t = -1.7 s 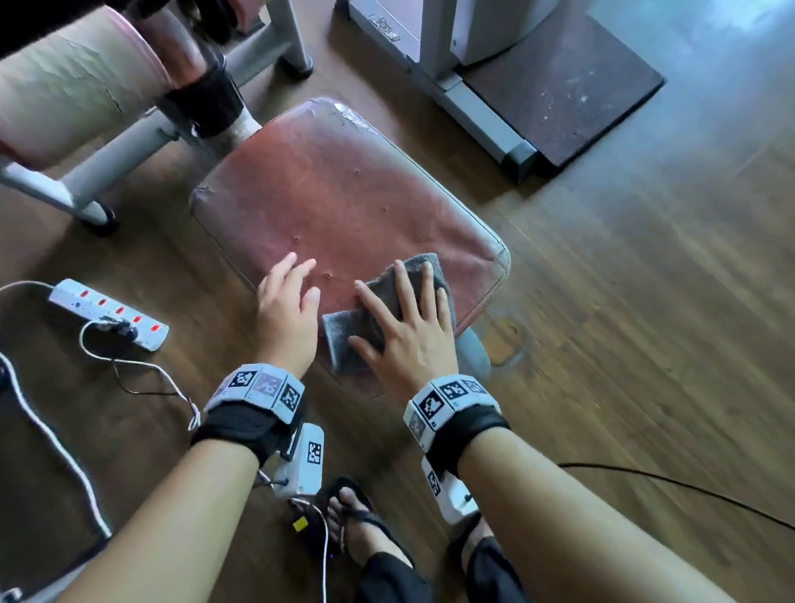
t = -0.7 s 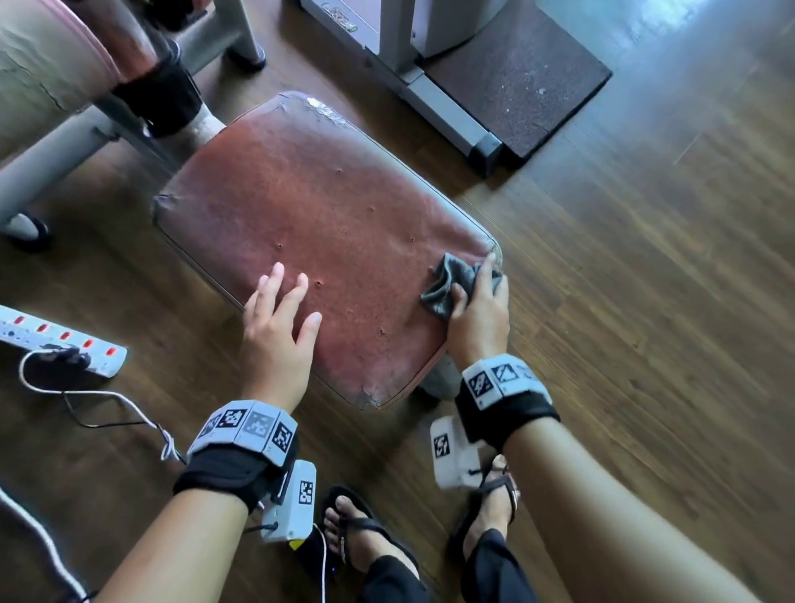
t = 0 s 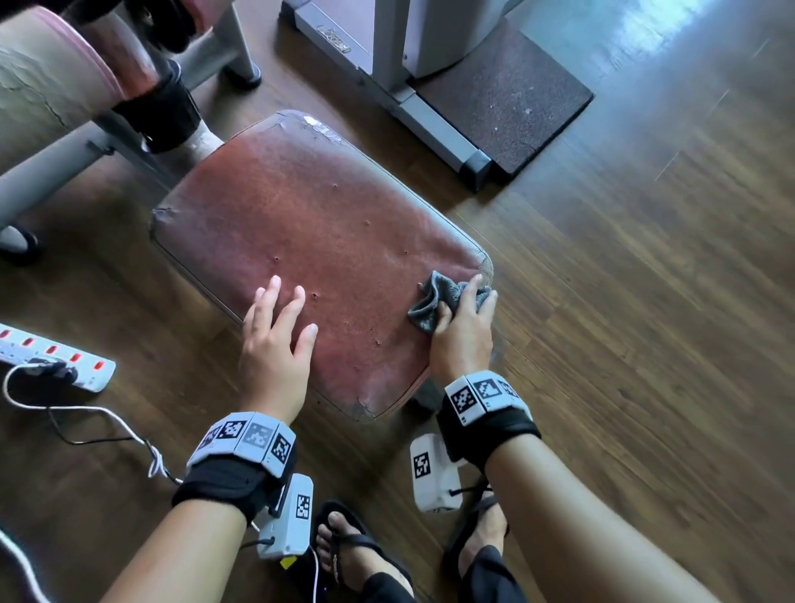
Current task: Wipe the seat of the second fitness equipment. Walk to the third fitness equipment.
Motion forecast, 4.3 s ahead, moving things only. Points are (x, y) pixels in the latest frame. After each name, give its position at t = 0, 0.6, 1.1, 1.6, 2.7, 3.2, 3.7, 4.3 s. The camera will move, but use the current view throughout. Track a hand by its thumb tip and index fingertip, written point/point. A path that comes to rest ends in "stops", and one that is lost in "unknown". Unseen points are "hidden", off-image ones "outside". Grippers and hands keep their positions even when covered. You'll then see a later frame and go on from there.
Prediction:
gray cleaning cloth: (446, 301) (441, 308) (440, 309) (406, 352) (384, 388) (450, 364) hidden hidden
left hand: (310, 328)/(301, 292) (310, 328)/(302, 294) (310, 328)/(302, 294) (310, 328)/(303, 294) (308, 330)/(299, 297) (311, 341)/(308, 316) unknown
right hand: (445, 302)/(480, 272) (440, 308)/(482, 280) (437, 311)/(476, 281) (401, 354)/(443, 319) (374, 394)/(424, 356) (457, 359)/(474, 302) unknown

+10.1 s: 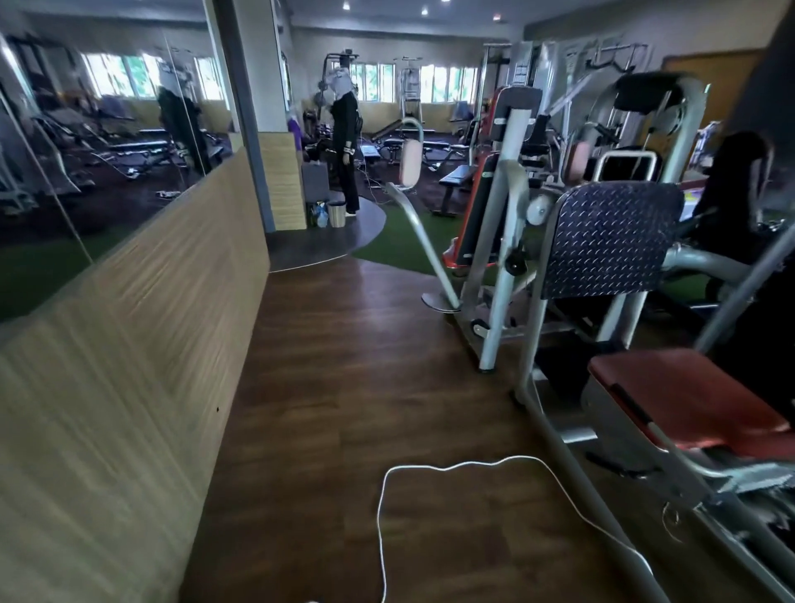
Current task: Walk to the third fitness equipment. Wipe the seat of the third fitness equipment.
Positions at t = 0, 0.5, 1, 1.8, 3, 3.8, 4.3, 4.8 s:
gray cleaning cloth: hidden hidden hidden hidden (591, 420) (663, 385) (658, 392) (640, 391)

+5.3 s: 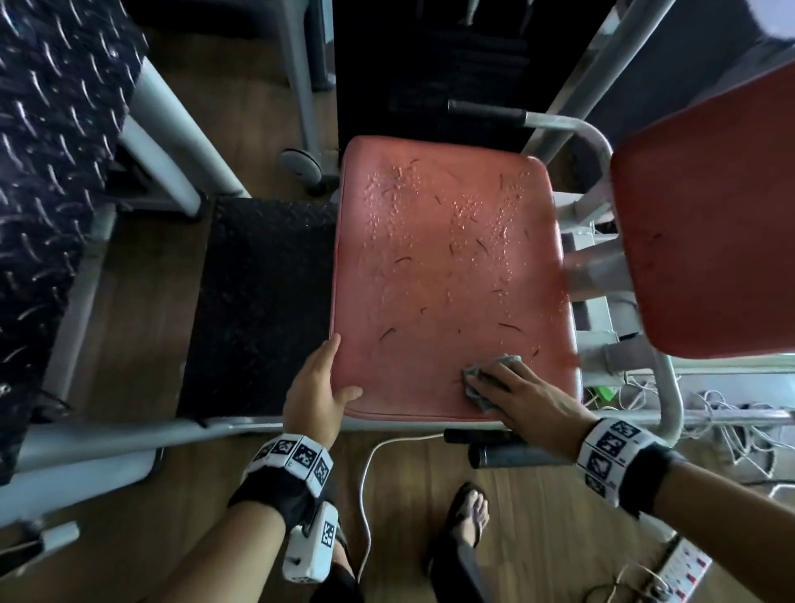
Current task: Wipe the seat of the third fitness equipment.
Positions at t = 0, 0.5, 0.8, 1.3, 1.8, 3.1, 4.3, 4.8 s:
gray cleaning cloth: (489, 383) (495, 383) (470, 370) (471, 373) (378, 363) (387, 371) (337, 283) (429, 381)
left hand: (360, 392)/(334, 335) (359, 394)/(340, 335) (358, 393)/(337, 335) (360, 392)/(336, 336) (332, 369)/(331, 346) (329, 373)/(326, 340) (330, 372)/(327, 345) (389, 349)/(352, 319)
right hand: (487, 417)/(477, 387) (522, 410)/(484, 396) (487, 392)/(454, 373) (483, 400)/(452, 378) (395, 385)/(359, 370) (407, 385)/(372, 359) (337, 312)/(330, 284) (461, 422)/(431, 393)

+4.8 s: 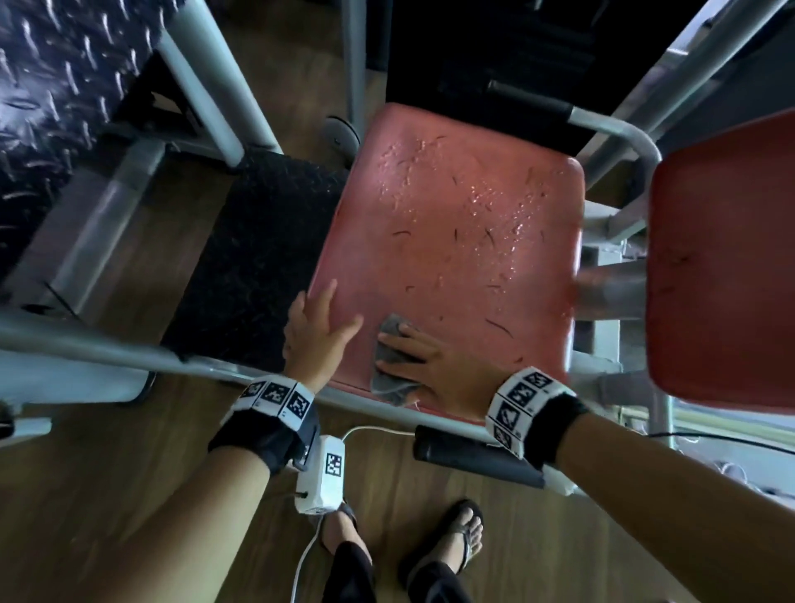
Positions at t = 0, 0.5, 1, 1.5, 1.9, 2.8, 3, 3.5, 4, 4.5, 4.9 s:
gray cleaning cloth: (394, 361) (516, 401) (523, 403) (523, 394) (541, 331) (548, 397) (549, 380) (546, 382) (553, 303) stops
left hand: (359, 317)/(331, 280) (382, 331)/(322, 277) (382, 331)/(322, 276) (382, 331)/(323, 276) (381, 333)/(323, 276) (383, 332)/(323, 275) (387, 332)/(323, 276) (382, 333)/(323, 275) stops
right hand: (416, 410)/(393, 373) (519, 432)/(499, 383) (530, 424)/(514, 375) (525, 413)/(519, 362) (550, 320)/(549, 307) (545, 386)/(558, 369) (549, 368)/(571, 345) (545, 377)/(567, 348) (544, 295)/(572, 279) (542, 301)/(577, 278) (546, 299)/(572, 272)

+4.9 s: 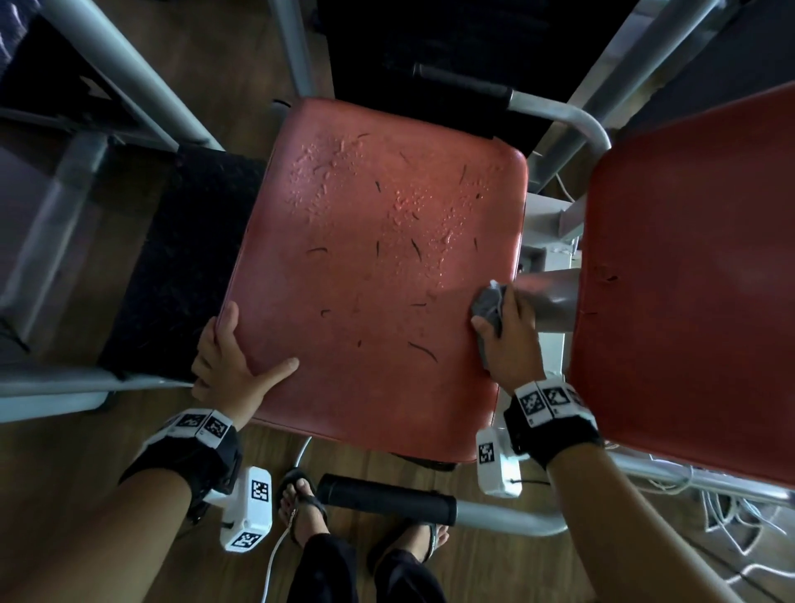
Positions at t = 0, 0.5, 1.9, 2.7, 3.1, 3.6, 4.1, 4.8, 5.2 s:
gray cleaning cloth: (488, 313) (496, 256) (503, 156) (502, 201) (479, 326) (446, 370) (440, 369) (420, 360) (424, 327)
right hand: (477, 316)/(509, 283) (486, 264)/(518, 235) (495, 160)/(511, 138) (493, 211)/(513, 183) (463, 341)/(472, 323) (457, 417)/(446, 382) (440, 401)/(436, 355) (421, 389)/(416, 342) (413, 350)/(426, 305)

